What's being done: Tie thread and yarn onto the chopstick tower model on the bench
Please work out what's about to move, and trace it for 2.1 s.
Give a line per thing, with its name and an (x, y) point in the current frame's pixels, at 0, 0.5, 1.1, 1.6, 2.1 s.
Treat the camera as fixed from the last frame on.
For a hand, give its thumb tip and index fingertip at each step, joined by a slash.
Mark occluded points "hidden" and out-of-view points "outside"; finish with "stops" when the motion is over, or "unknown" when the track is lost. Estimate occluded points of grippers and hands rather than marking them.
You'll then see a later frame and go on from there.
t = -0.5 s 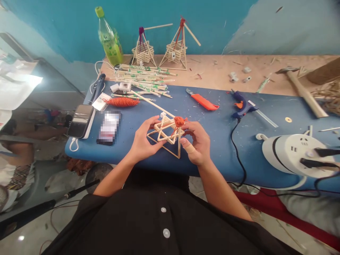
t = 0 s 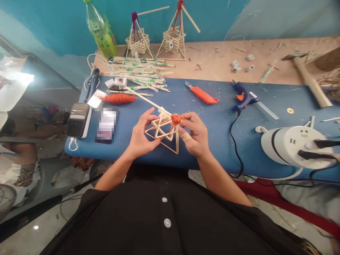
left hand: (163, 137)/(155, 109) (163, 138)/(155, 110) (160, 143)/(152, 117) (80, 80)/(78, 78) unknown
right hand: (176, 126)/(170, 122) (183, 134)/(172, 125) (196, 138)/(179, 126) (209, 136)/(191, 130) (215, 138)/(198, 138)

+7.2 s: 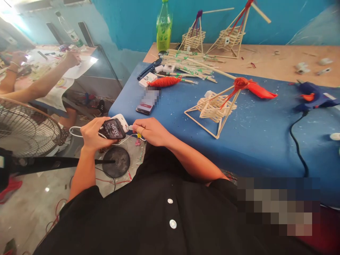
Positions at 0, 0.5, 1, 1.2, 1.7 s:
white charging cable with yellow tag: (133, 137) (133, 135) (136, 136) (134, 136) (142, 138)
right hand: (132, 126)/(135, 134) (136, 125)/(141, 133) (137, 125)/(134, 124) (135, 121)/(130, 118) (137, 124)/(143, 135)

